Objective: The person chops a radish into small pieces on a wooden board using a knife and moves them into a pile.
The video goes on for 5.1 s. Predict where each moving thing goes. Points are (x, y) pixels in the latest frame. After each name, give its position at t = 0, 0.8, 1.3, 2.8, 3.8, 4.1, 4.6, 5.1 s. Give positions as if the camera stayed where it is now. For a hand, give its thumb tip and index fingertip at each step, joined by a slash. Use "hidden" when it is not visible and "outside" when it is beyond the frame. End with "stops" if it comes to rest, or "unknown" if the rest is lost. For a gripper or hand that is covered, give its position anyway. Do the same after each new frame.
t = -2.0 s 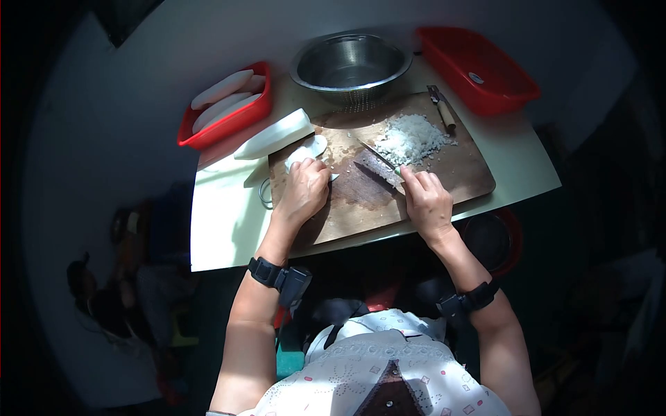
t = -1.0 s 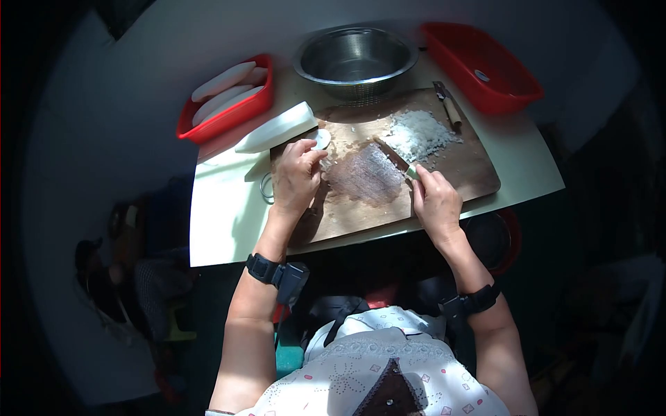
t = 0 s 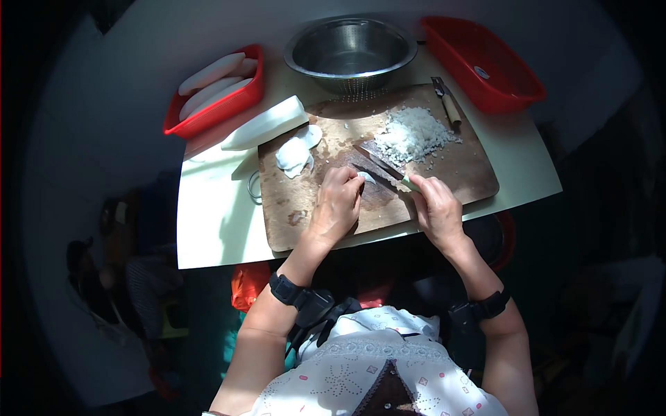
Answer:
small knife with green handle: (392, 172) (381, 185) (381, 186) (376, 182) (369, 184) (371, 180) (366, 179) (367, 184)
thin white radish slice: (364, 177) (361, 176) (359, 177) (354, 179) (353, 181) stops
left hand: (357, 189)/(363, 177) (358, 190)/(363, 179) (358, 190)/(362, 180) (352, 190)/(354, 180) stops
right hand: (413, 196)/(411, 178) (411, 216)/(396, 189) (411, 214)/(397, 189) (403, 206)/(393, 185) (397, 207)/(386, 188) (397, 201)/(386, 182) (394, 198)/(384, 180) (394, 203)/(384, 185)

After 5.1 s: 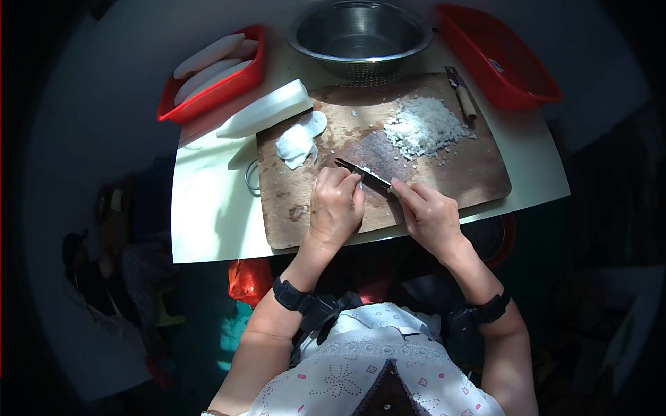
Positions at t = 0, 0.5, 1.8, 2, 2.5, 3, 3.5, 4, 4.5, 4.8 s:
left hand: (357, 186)/(358, 178) (355, 188)/(357, 181) (353, 189)/(354, 183) (353, 189)/(355, 183) (353, 190)/(353, 183) (354, 191)/(354, 184) (356, 192)/(355, 188) stops

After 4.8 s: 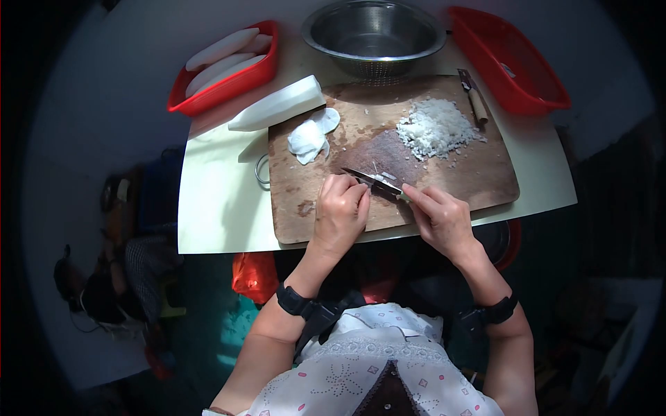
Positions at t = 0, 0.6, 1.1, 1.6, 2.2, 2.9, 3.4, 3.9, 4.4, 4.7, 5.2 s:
small knife with green handle: (384, 184) (384, 185) (388, 182) (379, 187) (383, 189) (385, 192) (391, 179) (401, 186) (402, 196) (408, 203) (405, 195)
thin white radish slice: (367, 183) (369, 184) (368, 186) (371, 182) (374, 184) (375, 186) (378, 172) (397, 181) (387, 181) (384, 177) (389, 183)
right hand: (415, 207)/(404, 187) (417, 206)/(405, 188) (413, 204)/(404, 183) (409, 204)/(397, 187) (413, 208)/(403, 190) (415, 210)/(403, 193) (413, 199)/(406, 180) (420, 203)/(410, 186) (433, 215)/(416, 200) (440, 219)/(424, 207) (426, 213)/(413, 197)

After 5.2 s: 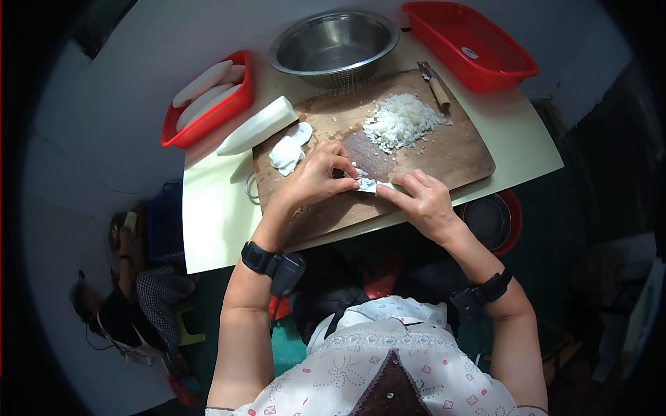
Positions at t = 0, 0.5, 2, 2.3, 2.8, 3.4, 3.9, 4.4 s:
small knife with green handle: (375, 186) (380, 194) (390, 170) (398, 162) (402, 160) (383, 168) (377, 174) (387, 164)
thin white radish slice: (360, 178) (355, 173) (357, 163) (361, 164) (364, 160) (356, 170) (354, 168) (348, 172)
left hand: (353, 187)/(353, 177) (349, 177)/(349, 170) (353, 169)/(350, 158) (352, 159)/(357, 155) (356, 159)/(354, 157) (350, 166)/(345, 159) (356, 177)/(347, 162) (334, 182)/(332, 173)
right hand: (398, 199)/(381, 187) (415, 202)/(399, 193) (412, 191)/(408, 172) (415, 185)/(414, 168) (416, 184)/(418, 164) (404, 189)/(400, 170) (400, 202)/(394, 179) (408, 186)/(404, 168)

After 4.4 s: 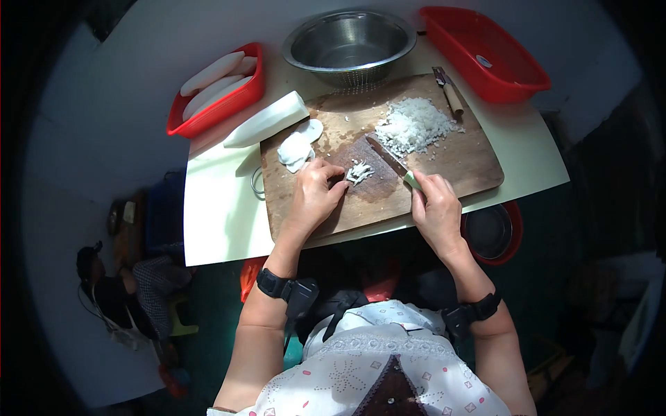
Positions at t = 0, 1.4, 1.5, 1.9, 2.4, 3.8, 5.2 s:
small knife with green handle: (399, 167) (399, 168) (396, 168) (387, 176) (384, 175) (378, 173) (376, 175)
left hand: (343, 183)/(341, 173) (351, 165)/(353, 158) (350, 165)/(350, 158) (362, 176)/(357, 164) (363, 173)/(359, 171) stops
right hand: (417, 191)/(415, 173) (416, 192)/(416, 172) (415, 194)/(414, 173) (405, 207)/(403, 183) (399, 210)/(397, 182) (394, 200)/(391, 178) (392, 204)/(388, 179)

